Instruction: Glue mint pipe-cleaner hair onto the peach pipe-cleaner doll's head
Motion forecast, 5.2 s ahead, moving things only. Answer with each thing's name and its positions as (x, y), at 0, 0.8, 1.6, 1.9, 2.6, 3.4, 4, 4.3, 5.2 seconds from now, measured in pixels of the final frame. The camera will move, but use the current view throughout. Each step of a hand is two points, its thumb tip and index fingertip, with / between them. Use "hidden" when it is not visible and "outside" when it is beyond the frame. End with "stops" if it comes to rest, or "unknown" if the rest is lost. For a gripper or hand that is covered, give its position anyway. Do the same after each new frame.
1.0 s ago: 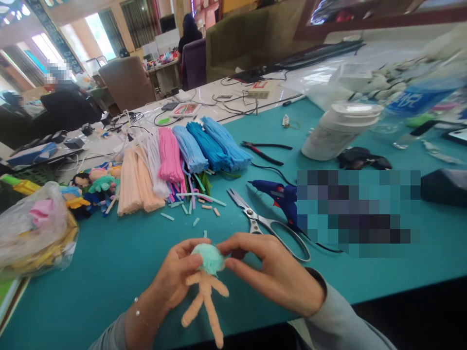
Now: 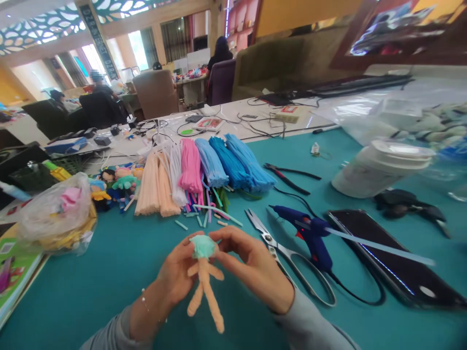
peach pipe-cleaner doll with mint hair: (204, 264) (205, 254) (203, 260) (204, 261) (202, 259) (201, 261) (206, 257) stops
left hand: (196, 241)/(201, 237) (197, 246)/(196, 235) (197, 251)/(196, 241) (199, 252)/(197, 243) (201, 251)/(198, 241) (201, 255)/(201, 245) (191, 237)/(197, 232) (198, 247)/(196, 231) (197, 243)/(197, 233)
right hand: (213, 249)/(207, 239) (199, 241)/(197, 236) (199, 248)/(198, 243) (199, 249)/(199, 244) (208, 247)/(208, 249) (207, 242)/(209, 254) (205, 241)/(202, 238) (206, 236)/(205, 234) (207, 228)/(206, 232)

